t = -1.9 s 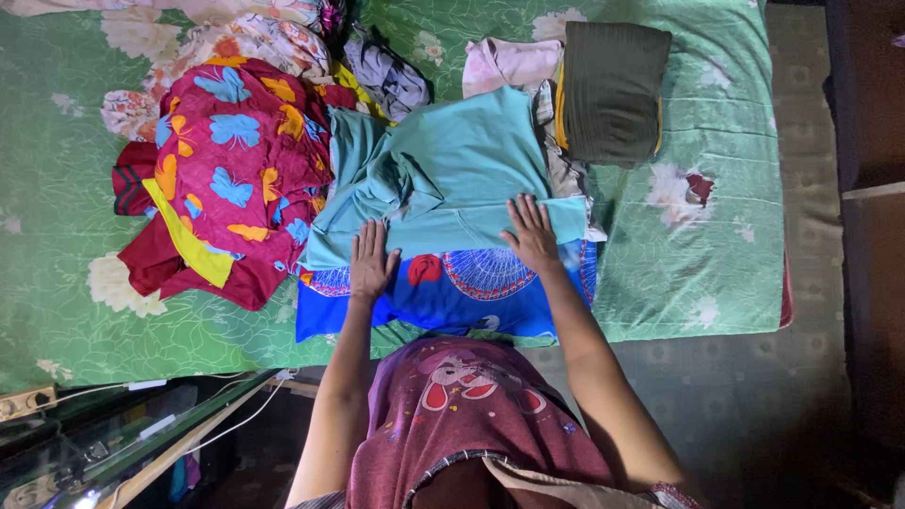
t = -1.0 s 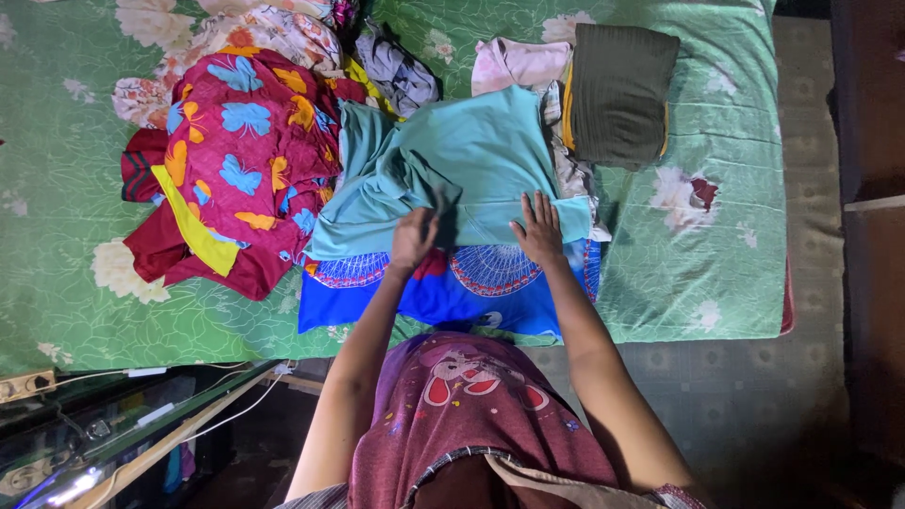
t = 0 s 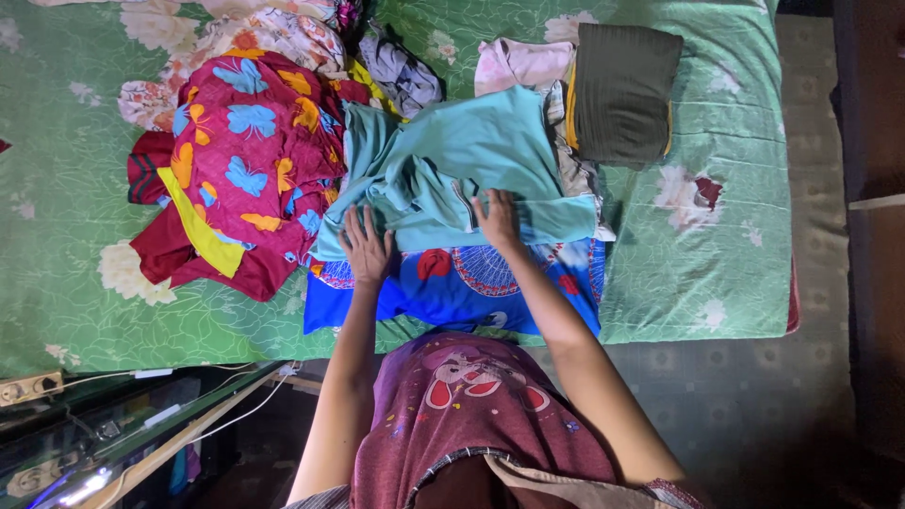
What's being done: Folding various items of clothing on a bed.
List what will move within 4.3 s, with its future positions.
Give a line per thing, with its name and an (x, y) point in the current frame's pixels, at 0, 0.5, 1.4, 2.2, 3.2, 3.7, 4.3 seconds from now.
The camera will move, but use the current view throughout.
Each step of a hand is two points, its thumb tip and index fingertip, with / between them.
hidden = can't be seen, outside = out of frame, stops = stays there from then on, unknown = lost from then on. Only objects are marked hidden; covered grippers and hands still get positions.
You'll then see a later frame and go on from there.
left hand: (391, 230)/(365, 205) (388, 237)/(364, 211) (387, 237)/(364, 212) (389, 217)/(375, 199) (363, 192)/(355, 179) (360, 237)/(360, 232) (353, 244)/(349, 237)
right hand: (475, 198)/(487, 191) (514, 198)/(515, 197) (600, 208)/(604, 200) (551, 195)/(551, 177) (565, 163)/(572, 153) (562, 227)/(566, 217) (585, 216)/(590, 205)

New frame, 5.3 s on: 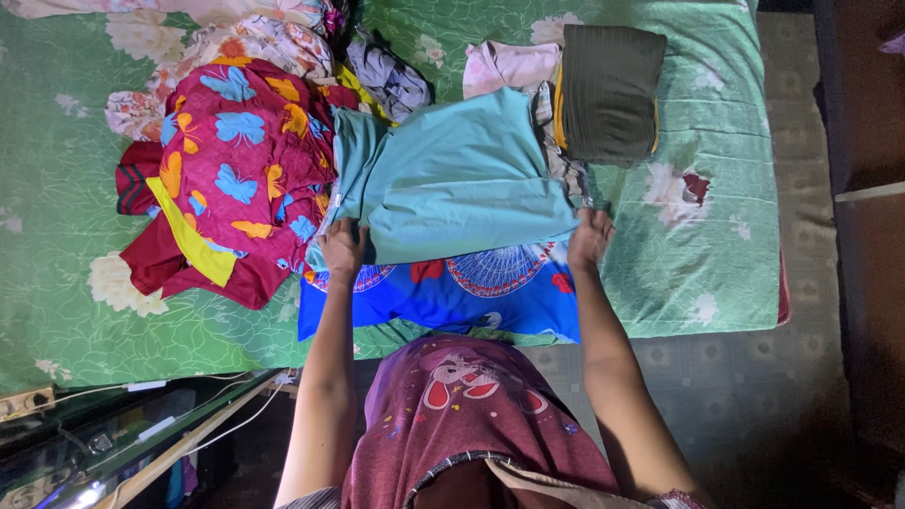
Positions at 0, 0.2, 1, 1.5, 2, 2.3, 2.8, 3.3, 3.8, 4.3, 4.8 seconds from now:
left hand: (367, 227)/(353, 222) (361, 232)/(351, 227) (370, 209)/(365, 212) (364, 210)/(360, 212) (392, 219)/(385, 212) (407, 234)/(399, 208) (393, 232)/(386, 209) (431, 238)/(421, 210) (410, 242)/(400, 215) stops
right hand: (583, 221)/(582, 211) (590, 222)/(590, 209) (529, 197)/(536, 179) (541, 191)/(551, 182) (503, 203)/(521, 175) (501, 224)/(513, 190) (528, 215)/(552, 190) (457, 233)/(455, 204) (514, 223)/(530, 195) (496, 215)/(515, 186) (488, 232)/(495, 200)

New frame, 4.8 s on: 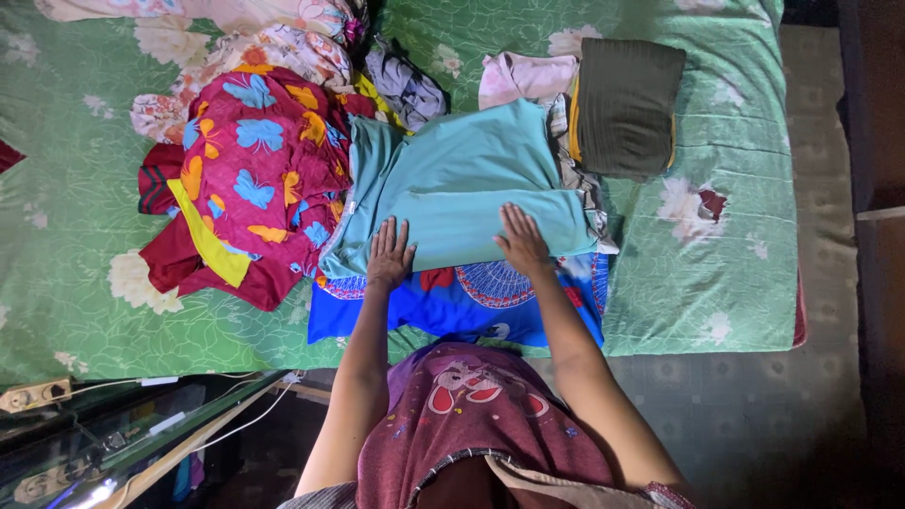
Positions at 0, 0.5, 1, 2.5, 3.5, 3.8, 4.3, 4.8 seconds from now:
light teal long-sleeved shirt: (461, 192) (461, 194) (462, 193) (452, 199) (449, 205) (451, 211) (455, 232) (453, 228)
left hand: (413, 246)/(403, 218) (422, 242)/(407, 215) (429, 252)/(421, 222) (372, 204)/(363, 185) (371, 176)/(349, 161) (392, 171)/(384, 155) (388, 177)/(380, 155) (379, 164)/(373, 151)
right hand: (494, 237)/(502, 205) (533, 228)/(560, 201) (534, 228)/(561, 202) (528, 198)/(541, 178) (521, 180)/(532, 166) (507, 173)/(519, 151) (505, 161)/(512, 137) (509, 168)/(515, 152)

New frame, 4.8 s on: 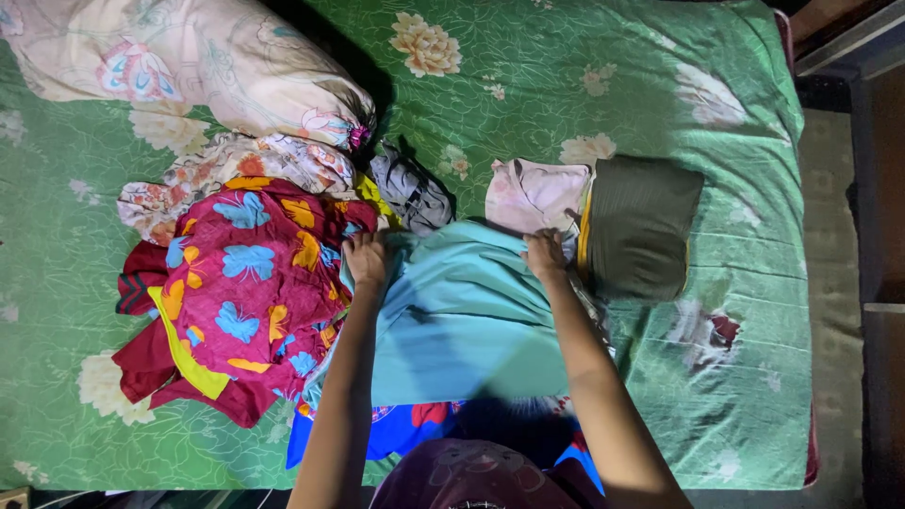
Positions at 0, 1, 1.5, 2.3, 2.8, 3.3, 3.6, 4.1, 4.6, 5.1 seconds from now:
left hand: (386, 246)/(381, 232) (363, 287)/(359, 274) (373, 311)/(372, 299) (376, 321)/(372, 305) (420, 319)/(410, 294) (415, 304)/(401, 277) (417, 299)/(402, 270) (415, 314)/(403, 284) (417, 322)/(405, 295) (420, 274)/(393, 246)
right hand: (518, 255)/(524, 238) (551, 302)/(560, 288) (554, 312)/(560, 299) (552, 325)/(564, 307) (548, 321)/(567, 291) (575, 309)/(589, 298) (590, 302)/(600, 303) (535, 312)/(557, 282) stops

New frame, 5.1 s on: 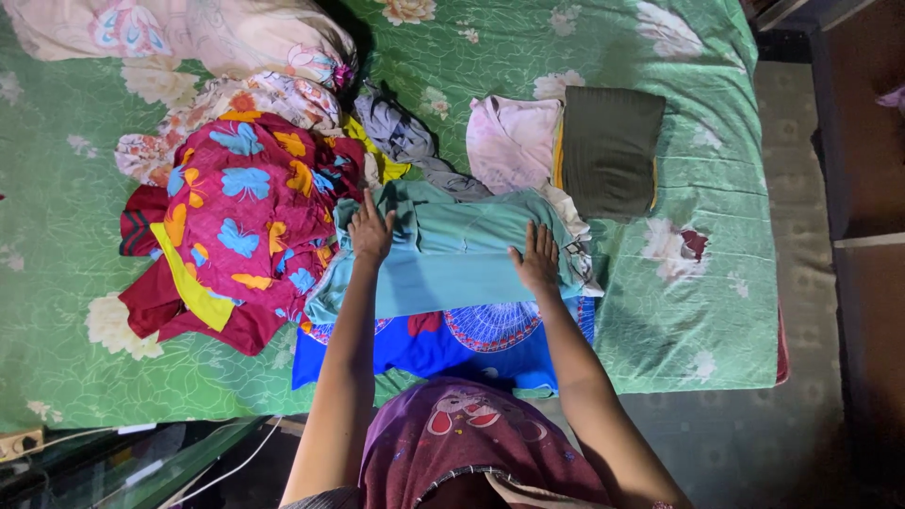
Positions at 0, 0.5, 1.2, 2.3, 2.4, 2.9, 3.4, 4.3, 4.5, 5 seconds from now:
left hand: (396, 214)/(367, 188) (378, 215)/(369, 209) (397, 216)/(392, 212) (390, 286)/(395, 277) (395, 287)/(396, 278) (400, 291)/(397, 275) (401, 290)/(398, 272) (379, 296)/(374, 267) (381, 294)/(375, 274) (377, 293)/(369, 269)
right hand: (508, 247)/(532, 219) (508, 248)/(532, 219) (507, 247)/(531, 219) (507, 243)/(524, 215) (492, 237)/(504, 213) (444, 236)/(434, 208) (449, 249)/(442, 237) (497, 254)/(506, 247) (481, 253)/(506, 242) (501, 233)/(510, 228)

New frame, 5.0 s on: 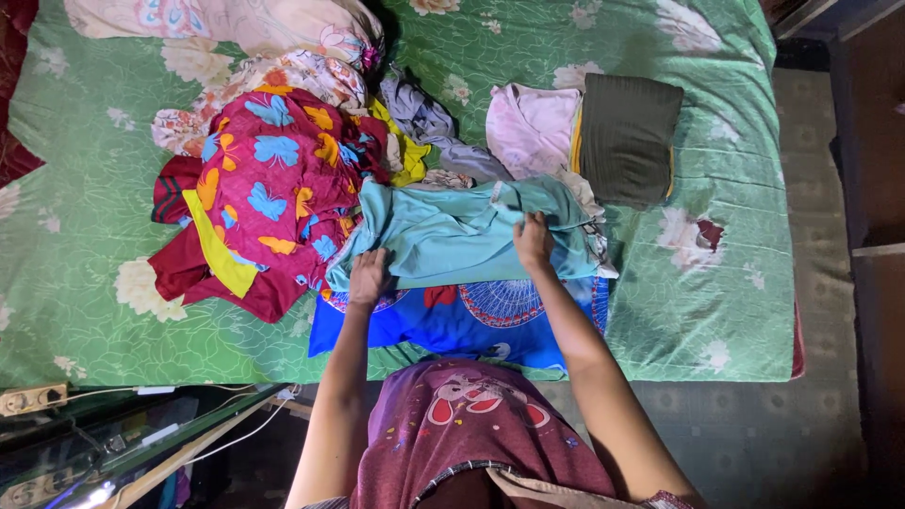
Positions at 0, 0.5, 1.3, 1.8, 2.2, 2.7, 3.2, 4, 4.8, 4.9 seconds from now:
left hand: (393, 275)/(386, 251) (361, 228)/(357, 217) (350, 201)/(344, 193) (357, 253)/(357, 240) (358, 256)/(360, 244) (405, 242)/(398, 235) (423, 261)/(412, 233) (417, 261)/(407, 233) stops
right hand: (516, 221)/(525, 217) (566, 190)/(560, 194) (598, 171)/(595, 165) (570, 223)/(572, 233) (573, 234)/(581, 236) (529, 228)/(547, 205) (525, 248)/(535, 218) (571, 232)/(569, 217) (570, 226)/(593, 218) (571, 221)/(592, 222)

